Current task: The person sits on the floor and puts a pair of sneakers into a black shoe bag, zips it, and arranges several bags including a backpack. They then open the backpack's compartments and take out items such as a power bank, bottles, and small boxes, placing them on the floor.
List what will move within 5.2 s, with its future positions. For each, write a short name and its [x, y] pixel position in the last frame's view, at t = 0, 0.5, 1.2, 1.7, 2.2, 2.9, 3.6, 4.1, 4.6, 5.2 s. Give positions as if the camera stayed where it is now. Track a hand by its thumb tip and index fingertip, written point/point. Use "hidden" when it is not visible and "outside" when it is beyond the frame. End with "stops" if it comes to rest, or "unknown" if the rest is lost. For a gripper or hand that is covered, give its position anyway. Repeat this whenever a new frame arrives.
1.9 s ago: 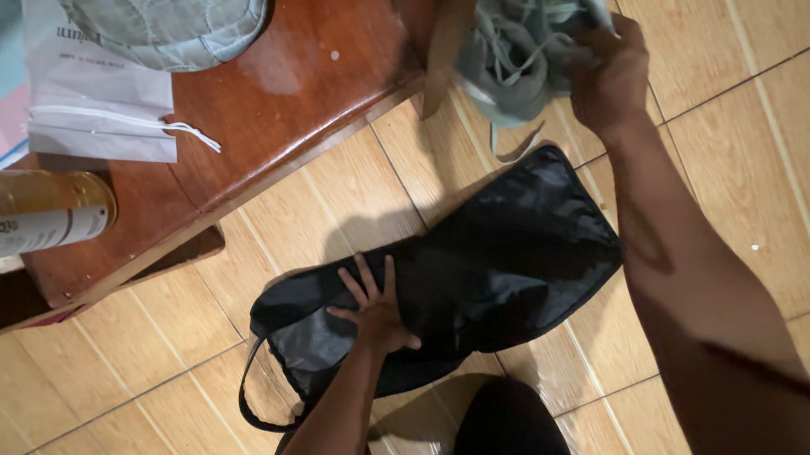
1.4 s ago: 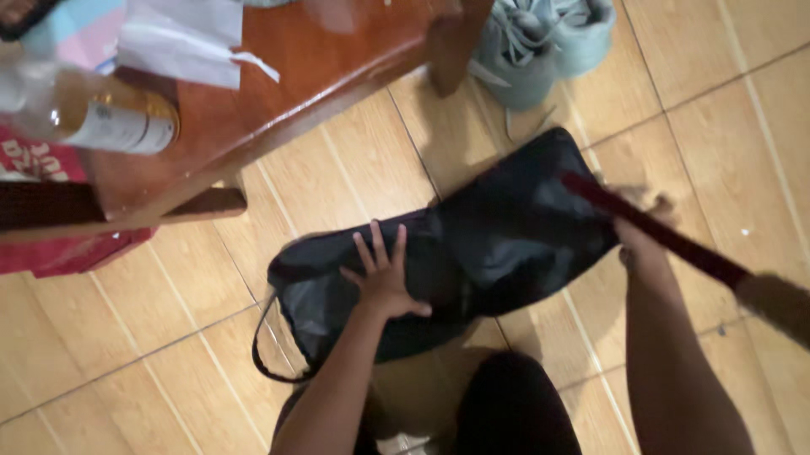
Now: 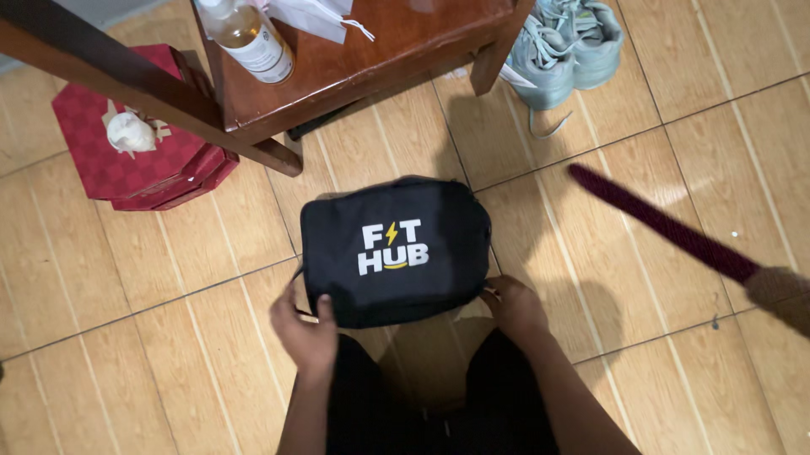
black FIT HUB shoe bag: [395, 253] [389, 293] [383, 405] outside outside outside outside outside [399, 210] [407, 174]
left hand: [324, 297]/[293, 284] [441, 348]/[451, 328] [311, 419]/[299, 416] outside outside outside outside outside [295, 303]/[299, 284] [354, 234]/[328, 225]
right hand: [485, 295]/[489, 284] [460, 354]/[454, 335] outside outside outside outside outside outside/[489, 428] [521, 240]/[524, 222] [499, 189]/[507, 182]

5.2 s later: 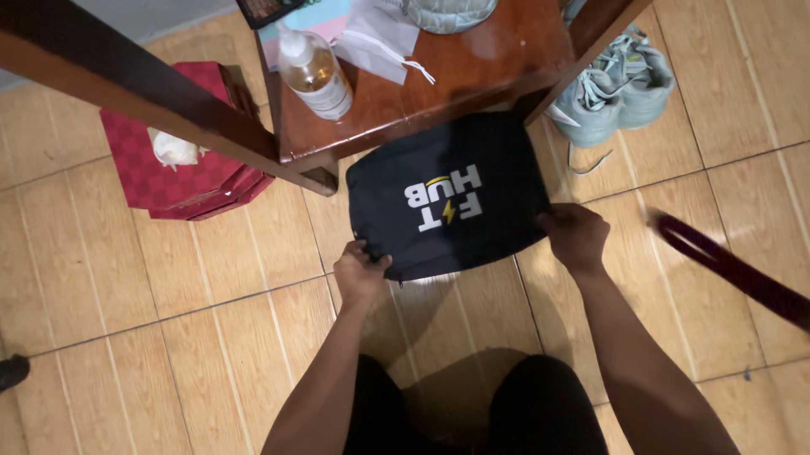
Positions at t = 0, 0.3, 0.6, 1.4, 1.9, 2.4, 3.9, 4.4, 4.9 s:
black FIT HUB shoe bag: [447, 196] [455, 202] [485, 217] [485, 217] [485, 217] hidden hidden hidden hidden
left hand: [392, 255]/[365, 244] [399, 270]/[374, 254] [442, 404]/[441, 369] unknown
right hand: [542, 218]/[550, 210] [548, 230]/[562, 218] [593, 393]/[576, 350] unknown

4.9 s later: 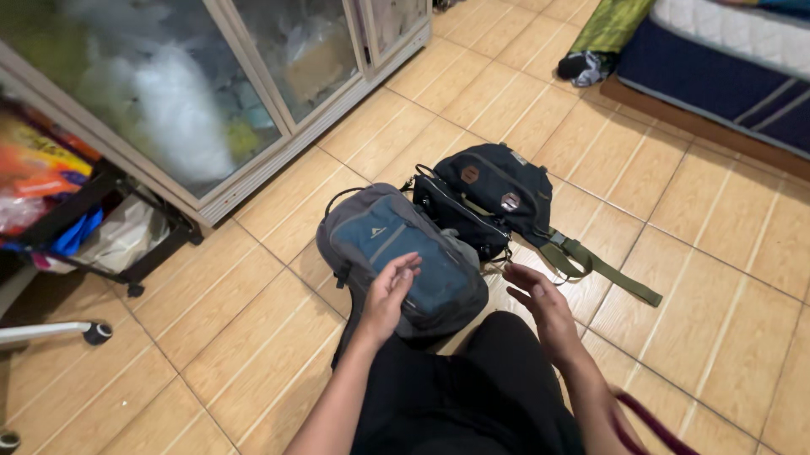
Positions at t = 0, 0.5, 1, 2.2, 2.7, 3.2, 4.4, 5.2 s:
blue and gray backpack: [402, 259] [402, 259] [418, 257] [394, 250] [366, 248] [433, 288] [458, 300] [457, 295]
left hand: [407, 271]/[414, 256] [438, 244]/[437, 237] [379, 221]/[366, 213] [339, 212]/[351, 216] [384, 194]/[400, 202] [515, 296]/[504, 282] [423, 246]/[411, 245] [421, 246]/[418, 247]
right hand: [536, 286]/[511, 269] [490, 247]/[483, 237] [469, 227]/[470, 215] [451, 247]/[466, 252] [424, 248]/[429, 189] [512, 288]/[495, 281] [429, 252]/[433, 249] [554, 258]/[553, 247]

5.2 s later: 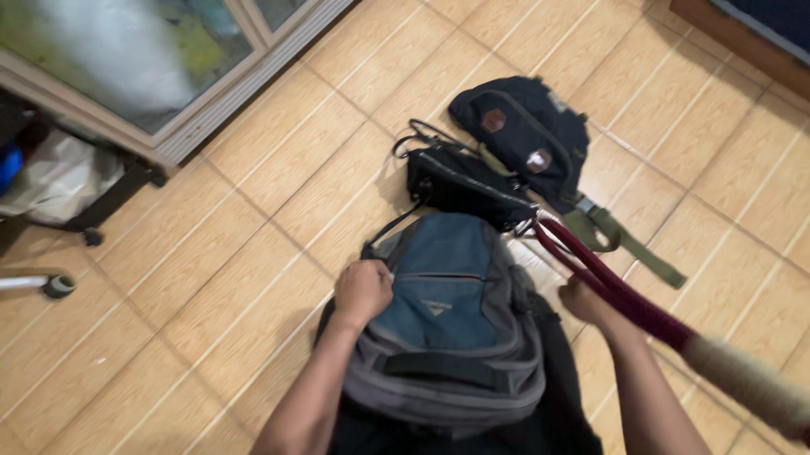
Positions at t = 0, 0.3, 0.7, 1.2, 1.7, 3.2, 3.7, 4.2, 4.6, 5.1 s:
blue and gray backpack: [443, 318] [444, 332] [449, 341] [452, 338] [452, 342] [423, 429] [418, 401] [433, 364] [429, 355] [438, 367]
slim white box with sunset picture: hidden hidden hidden hidden [518, 302] [594, 349] [641, 392] stops
left hand: [397, 272]/[394, 273] [436, 265]/[441, 254] [444, 248]/[450, 236] [453, 252]/[456, 241] [460, 289]/[477, 275] [480, 400]/[481, 367] [426, 442]/[420, 405] [401, 331]/[399, 307] [481, 307]/[478, 290] [453, 315]/[453, 308]
right hand: [562, 287]/[562, 270] [439, 318]/[440, 289] [446, 307]/[445, 294] [476, 297]/[470, 280] [569, 303]/[546, 286] [592, 368]/[593, 336] [558, 388]/[552, 365] [490, 323]/[489, 311] [482, 317]/[478, 296] [476, 302]/[475, 299]

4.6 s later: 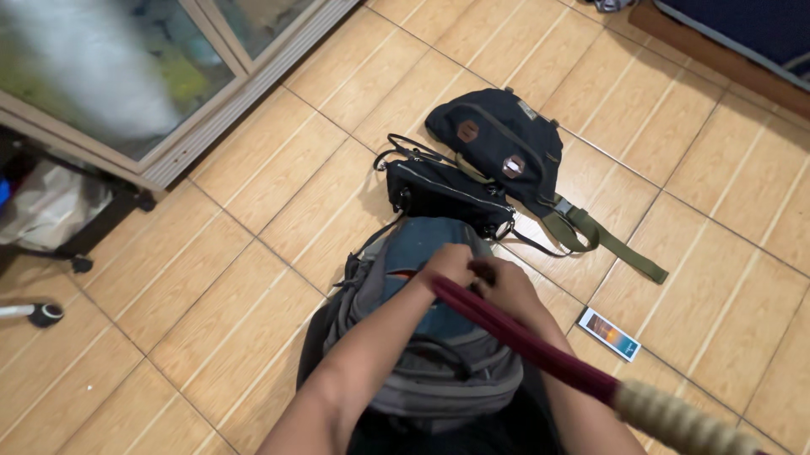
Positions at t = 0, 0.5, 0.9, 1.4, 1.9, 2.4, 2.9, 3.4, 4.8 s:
blue and gray backpack: [430, 322] [439, 334] [433, 339] [431, 333] [437, 332] [428, 321] [415, 309] [461, 299] [449, 278]
left hand: [479, 275]/[475, 260] [453, 287]/[452, 281] [451, 286]/[452, 278] [473, 268]/[467, 266] [463, 265]/[461, 256] [377, 264]/[372, 253] [455, 338]/[456, 313] [390, 250]/[388, 255] [380, 239]/[383, 234]
right hand: [479, 281]/[475, 262] [472, 264]/[471, 262] [466, 273]/[467, 268] [478, 281]/[472, 264] [473, 280]/[471, 270] [494, 274]/[491, 266] [491, 274]/[488, 264] [393, 241]/[398, 234] [378, 244]/[381, 242]

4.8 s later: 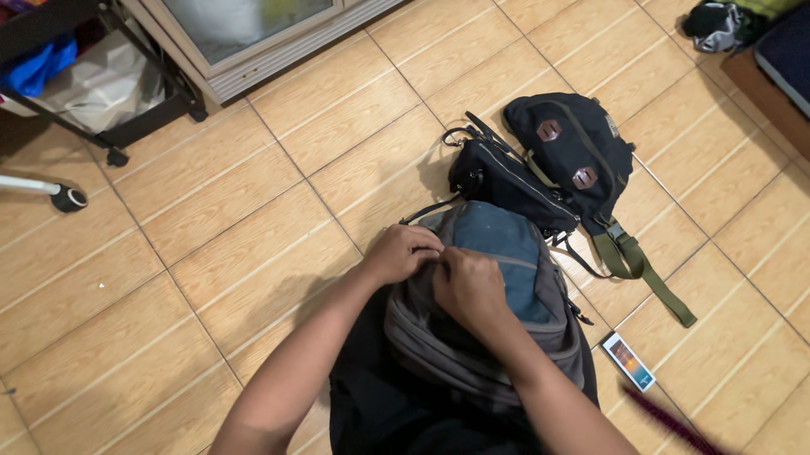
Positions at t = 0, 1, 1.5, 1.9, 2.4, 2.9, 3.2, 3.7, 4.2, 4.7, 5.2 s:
blue and gray backpack: [485, 307] [439, 306] [433, 325] [447, 340] [456, 344] [431, 341] [431, 341] [431, 341] [431, 341] [431, 341] [441, 352]
blue patterned box: hidden hidden hidden [471, 286] [447, 304] [702, 355] [745, 436] outside [617, 437] [624, 418] [740, 427]
left hand: [438, 254]/[442, 249] [541, 309]/[527, 304] [543, 303]/[532, 304] [505, 209]/[534, 203] [495, 220]/[526, 206] [598, 364]/[594, 317] [654, 406]/[673, 367] [612, 434]/[604, 412] [567, 424]/[568, 415] [591, 416]/[584, 398] [527, 325]/[526, 315]
right hand: [442, 262]/[443, 260] [563, 323]/[561, 314] [542, 273]/[543, 266] [519, 415]/[493, 394] [437, 297]/[420, 284] [610, 335]/[671, 316] [724, 409]/[744, 394] outside [609, 447]/[629, 451] [622, 439]/[637, 445] [517, 360]/[510, 352]

